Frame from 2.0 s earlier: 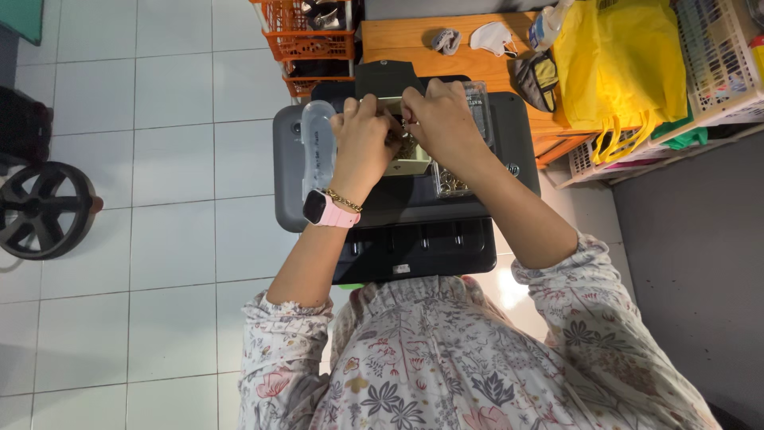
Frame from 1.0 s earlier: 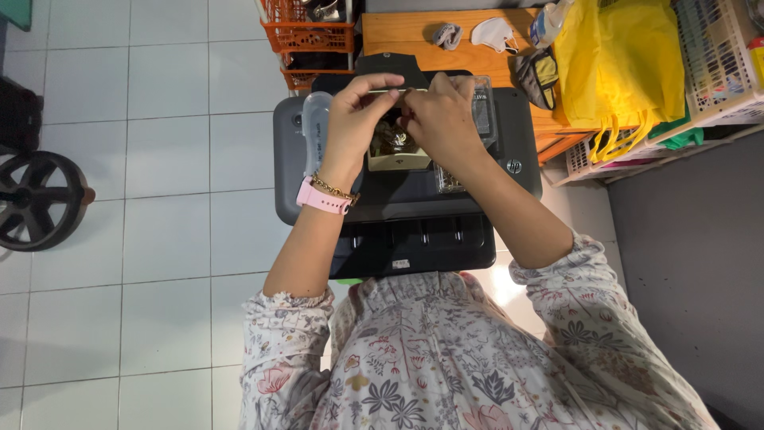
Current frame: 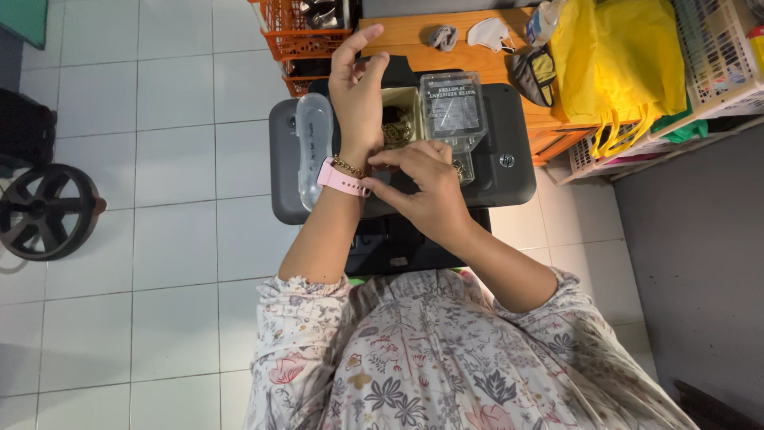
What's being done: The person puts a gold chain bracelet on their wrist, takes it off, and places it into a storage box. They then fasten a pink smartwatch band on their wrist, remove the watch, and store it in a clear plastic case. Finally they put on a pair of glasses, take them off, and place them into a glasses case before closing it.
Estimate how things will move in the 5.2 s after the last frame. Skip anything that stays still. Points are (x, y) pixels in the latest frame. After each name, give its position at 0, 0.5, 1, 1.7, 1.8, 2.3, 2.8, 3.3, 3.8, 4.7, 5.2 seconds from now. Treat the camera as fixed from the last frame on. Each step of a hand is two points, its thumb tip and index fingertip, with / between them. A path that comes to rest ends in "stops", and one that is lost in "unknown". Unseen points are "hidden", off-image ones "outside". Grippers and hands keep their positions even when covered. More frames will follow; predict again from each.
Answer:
gold chain bracelet: (347, 166) (350, 172) (355, 178) (357, 180) (358, 180) (363, 185) (365, 186) (365, 187) (366, 183) stops
left hand: (383, 59)/(376, 34) (362, 55)/(357, 36) (370, 58)/(373, 45) (383, 60)/(387, 52) (383, 59)/(387, 52) (390, 64)/(397, 57) (396, 70)/(403, 62) (394, 75)/(401, 67) (403, 80)/(409, 71) (420, 81)/(427, 73) (421, 74)/(424, 68)
right hand: (368, 187)/(377, 163) (369, 188)/(371, 170) (377, 188)/(380, 179) (385, 183)/(383, 175) (385, 182)/(383, 175) (389, 187)/(388, 182) (389, 190)/(390, 188) (392, 190)/(394, 188) (394, 188)/(397, 188) (400, 183)/(399, 185) (401, 178)/(406, 177)

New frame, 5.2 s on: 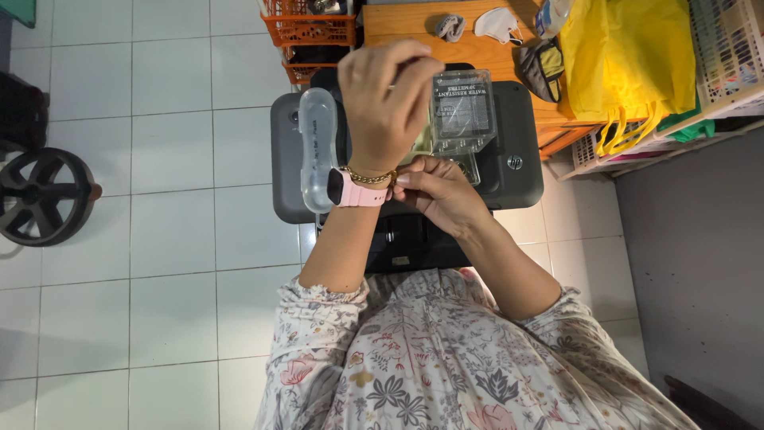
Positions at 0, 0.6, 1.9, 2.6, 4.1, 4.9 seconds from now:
gold chain bracelet: (371, 178) (376, 175) (377, 184) (387, 190) (439, 112) (446, 109)
left hand: (431, 70)/(435, 65) (432, 64)/(435, 63) (488, 91)/(492, 85) (524, 184)/(548, 182) (407, 149)/(421, 135) (384, 96)/(375, 68)
right hand: (406, 176)/(411, 176) (408, 178)/(411, 177) (438, 136)/(413, 148) (403, 128)/(388, 132) (492, 37)/(478, 40) (471, 73)/(465, 67)

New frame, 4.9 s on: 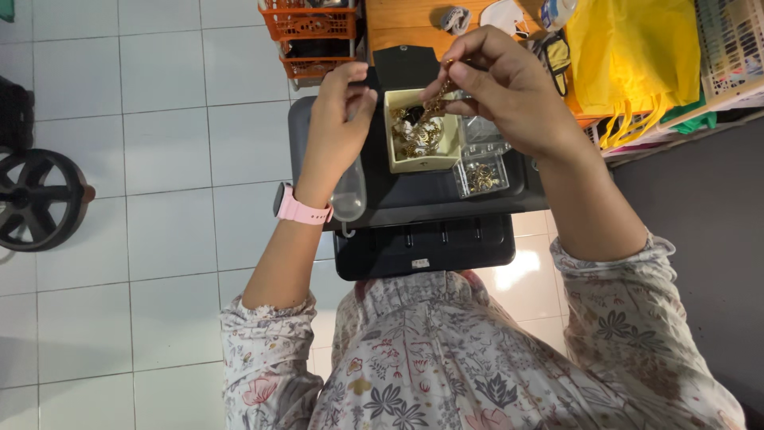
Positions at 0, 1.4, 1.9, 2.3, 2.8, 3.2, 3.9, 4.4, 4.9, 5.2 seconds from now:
gold chain bracelet: (430, 107) (427, 118) (427, 121) (421, 128) (421, 128) hidden hidden hidden hidden hidden
left hand: (373, 93)/(363, 65) (373, 56)/(378, 52) (366, 52)/(384, 54) (367, 58)/(381, 46) (386, 98)/(388, 81) (383, 140)/(392, 122) (417, 174)/(406, 143) (412, 179)/(413, 148) (417, 175)/(411, 146) (428, 173)/(420, 143)
right hand: (457, 69)/(451, 63) (431, 109)/(430, 102) (430, 106)/(432, 101) (471, 44)/(481, 18) (477, 90)/(471, 66) (470, 142)/(465, 129) (435, 178)/(437, 163) (434, 180)/(434, 165) (434, 180)/(437, 164) (448, 171)/(451, 155)

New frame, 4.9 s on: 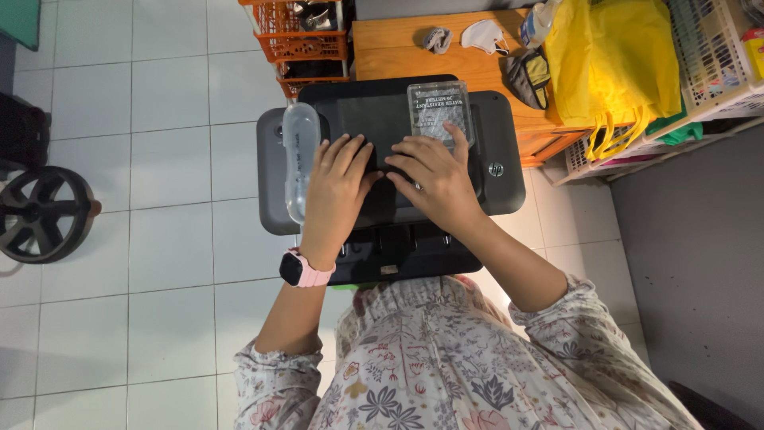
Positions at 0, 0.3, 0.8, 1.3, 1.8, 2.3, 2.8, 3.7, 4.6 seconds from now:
black jewelry box with cream interior: (375, 135) (380, 132) (407, 141) (353, 110) stops
clear hinged plastic watch case: (439, 115) (439, 115) (440, 113) (428, 108) (432, 101) (447, 103) (444, 129) (449, 137) (447, 135)
clear plastic watch case cover: (439, 110) (439, 110) (440, 107) (428, 103) (433, 96) (455, 99) (448, 126) (453, 134) (451, 132)
left hand: (376, 173)/(369, 144) (386, 171)/(377, 142) (401, 114)/(399, 96) (409, 124)/(409, 116) (412, 120)/(405, 88) (415, 102)/(396, 73) (425, 126)/(413, 91) (431, 141)/(411, 99) (428, 145)/(411, 97)
right hand: (392, 177)/(393, 162) (404, 168)/(405, 153) (444, 111)/(481, 53) (420, 146)/(457, 64) (417, 138)/(461, 56) (462, 141)/(496, 51) (464, 147)/(472, 76) (473, 156)/(463, 79) (472, 158)/(465, 78)

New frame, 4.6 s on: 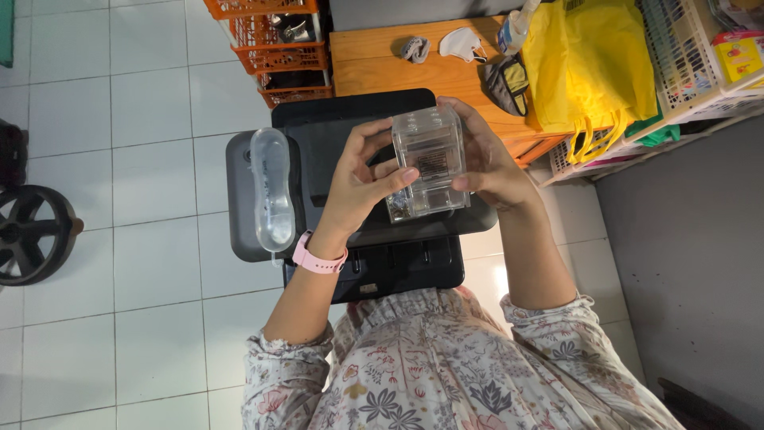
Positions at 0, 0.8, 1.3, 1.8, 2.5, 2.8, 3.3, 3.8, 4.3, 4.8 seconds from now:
clear hinged plastic watch case: (430, 161) (435, 158) (433, 155) (419, 150) (378, 124) (367, 122) (375, 124) (379, 126) (389, 126) (395, 124)
clear plastic watch case cover: (433, 159) (437, 159) (436, 158) (461, 148) (468, 128) (461, 126) (456, 127) (446, 131) stops
left hand: (410, 173)/(392, 124) (412, 170)/(400, 126) (412, 168)/(398, 121) (402, 161)/(390, 117) (345, 122)/(371, 97) (329, 119)/(373, 105) (333, 121)/(378, 104) (339, 121)/(384, 107) (348, 119)/(391, 108) (330, 120)/(347, 99)
right hand: (455, 186)/(445, 102) (460, 187)/(449, 98) (460, 183)/(450, 94) (481, 170)/(470, 85) (451, 143)/(503, 80) (441, 142)/(501, 81) (435, 138)/(494, 90) (437, 131)/(496, 84) (419, 175)/(423, 59) (420, 171)/(420, 53)

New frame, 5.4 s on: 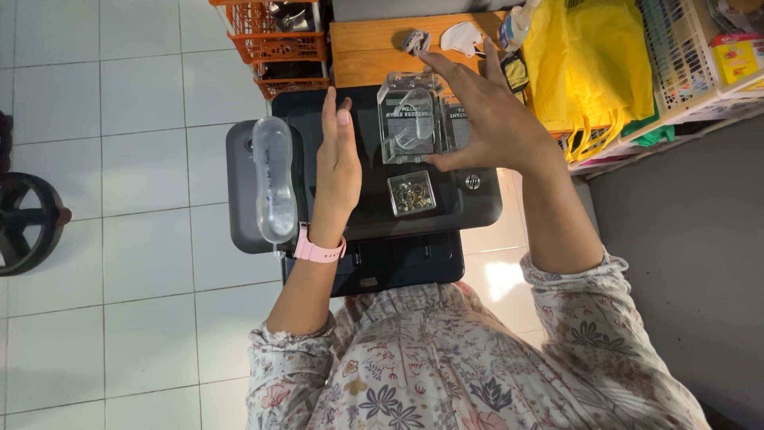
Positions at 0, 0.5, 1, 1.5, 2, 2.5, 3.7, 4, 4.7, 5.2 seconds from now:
clear hinged plastic watch case: (411, 119) (405, 124) (401, 132) (398, 136) (401, 127) stops
left hand: (339, 115)/(328, 89) (337, 109)/(317, 84) (333, 107)/(320, 81) (332, 107)/(322, 81) (338, 107)/(332, 84) (339, 105)/(333, 85) (335, 54)/(373, 48) (334, 50)/(371, 45) (333, 43)/(369, 37) (328, 36)/(366, 29)
right hand: (429, 165)/(428, 54) (419, 168)/(412, 62) (412, 172)/(400, 77) (409, 176)/(396, 83) (466, 179)/(455, 85) (446, 173)/(447, 87) (338, 220)/(331, 202) (336, 206)/(334, 190) (339, 188)/(337, 177) (340, 183)/(336, 176)

